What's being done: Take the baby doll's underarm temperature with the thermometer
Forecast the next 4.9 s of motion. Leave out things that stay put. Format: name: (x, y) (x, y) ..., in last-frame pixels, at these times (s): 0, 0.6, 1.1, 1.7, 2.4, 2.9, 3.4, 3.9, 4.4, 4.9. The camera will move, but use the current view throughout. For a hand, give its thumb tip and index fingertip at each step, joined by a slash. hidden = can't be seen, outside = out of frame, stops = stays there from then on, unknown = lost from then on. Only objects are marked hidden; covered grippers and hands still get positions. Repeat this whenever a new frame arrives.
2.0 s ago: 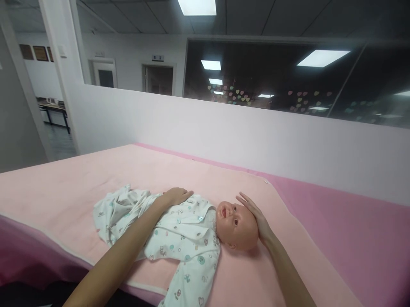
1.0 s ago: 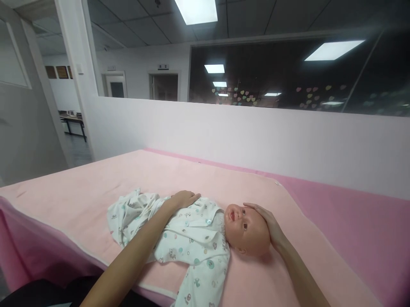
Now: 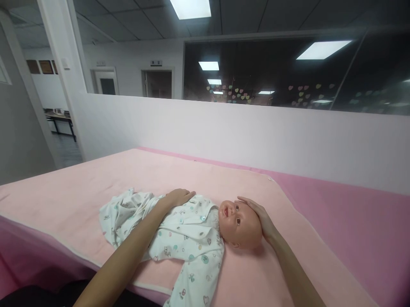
left hand: (195, 192)/(190, 200) (195, 192)/(190, 200) (195, 191)/(191, 198) (195, 192)/(192, 198) (195, 192)/(191, 199) (195, 192)/(191, 199) (195, 192)/(191, 199) (193, 183)/(194, 185) (205, 203)/(206, 204) (197, 190)/(202, 188)
right hand: (247, 199)/(238, 198) (247, 199)/(239, 198) (247, 200)/(240, 197) (247, 200)/(241, 196) (247, 200)/(239, 203) (247, 200)/(239, 204) (247, 200)/(238, 202) (247, 200)/(238, 202) (250, 199)/(244, 200) (206, 202)/(203, 202)

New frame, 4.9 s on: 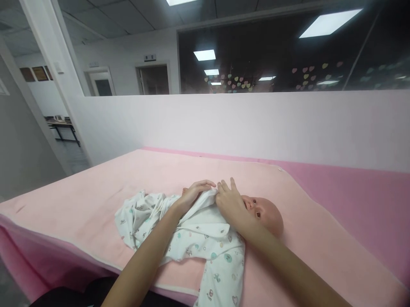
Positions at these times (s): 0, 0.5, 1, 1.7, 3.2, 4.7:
glass thermometer with blue end: hidden (239, 188) (221, 179) (217, 184) hidden hidden
left hand: (211, 188)/(215, 186) (219, 204)/(215, 200) (206, 178)/(208, 179) (202, 177)/(198, 189) (220, 211)/(226, 214) (221, 209)/(223, 213)
right hand: (220, 199)/(217, 199) (254, 177)/(258, 185) (236, 175)/(237, 178) (233, 177)/(235, 188) unknown

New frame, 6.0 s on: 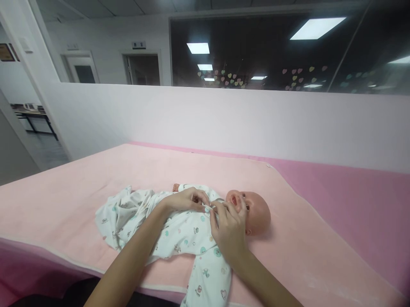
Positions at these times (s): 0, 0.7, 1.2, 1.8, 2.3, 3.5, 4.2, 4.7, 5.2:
left hand: (208, 211)/(210, 210) (209, 205)/(211, 206) (207, 205)/(210, 208) (208, 208)/(210, 208) (196, 215)/(206, 200) (191, 219)/(194, 217) (190, 216)/(188, 217) (187, 218)/(187, 219) (187, 211)/(190, 207)
right hand: (214, 207)/(211, 207) (213, 210)/(210, 210) (211, 210)/(209, 211) (214, 208)/(210, 212) (213, 209)/(211, 211) (194, 214)/(193, 214) (195, 213)/(192, 215) (193, 214)/(191, 216) (191, 219)/(188, 216)

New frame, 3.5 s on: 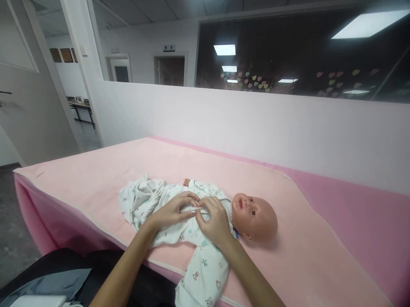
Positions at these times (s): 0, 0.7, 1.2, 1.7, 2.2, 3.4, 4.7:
left hand: (197, 212)/(199, 211) (196, 209)/(195, 210) (194, 210)/(193, 211) (194, 204)/(197, 202) (176, 214)/(182, 205) (173, 213)/(182, 206) (174, 210)/(178, 211)
right hand: (200, 209)/(199, 209) (201, 207)/(198, 209) (199, 208)/(197, 209) (197, 212)/(195, 209) (184, 212)/(181, 212) (184, 205)/(185, 210) (185, 205)/(185, 210)

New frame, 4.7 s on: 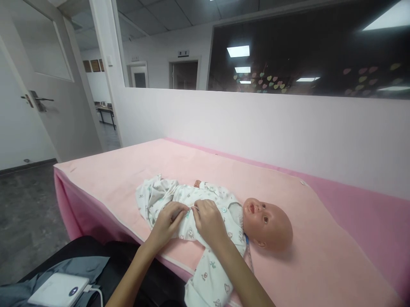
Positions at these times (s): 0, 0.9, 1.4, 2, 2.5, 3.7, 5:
glass thermometer with blue end: (249, 248) (249, 248) (249, 248) (249, 248) (249, 248) (243, 187) (255, 270)
left hand: (185, 210)/(188, 211) (187, 214)/(189, 212) (184, 211)/(186, 205) (187, 212)/(189, 205) (197, 195)/(205, 185) (227, 192)/(231, 194) (227, 213)/(229, 210)
right hand: (195, 206)/(195, 211) (195, 207)/(195, 211) (195, 207)/(195, 211) (195, 207)/(195, 211) (244, 246)/(249, 235) (264, 177)/(285, 199) (280, 291)/(269, 277)

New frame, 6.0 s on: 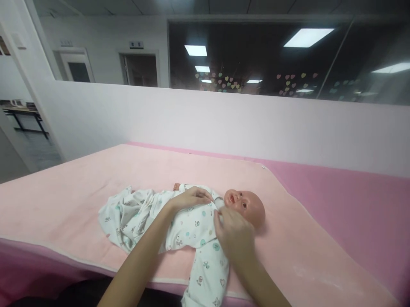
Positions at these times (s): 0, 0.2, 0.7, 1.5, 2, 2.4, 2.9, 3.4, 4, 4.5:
glass thermometer with blue end: (244, 243) (242, 241) (238, 235) stops
left hand: (212, 200)/(215, 202) (211, 201)/(214, 203) (209, 203)/(212, 204) (206, 204)/(210, 204) (195, 204)/(196, 208) (188, 212)/(190, 211) (187, 210)/(189, 209) (187, 208)/(191, 207) (187, 211)/(190, 213) (185, 210)/(188, 210)
right hand: (222, 212)/(222, 217) (208, 204)/(203, 195) (213, 202)/(207, 197) (210, 205)/(203, 202) (214, 208)/(205, 206) (208, 208)/(200, 205) (191, 212)/(188, 212) (190, 213)/(188, 214) (192, 212)/(191, 212) (194, 212)/(193, 217)

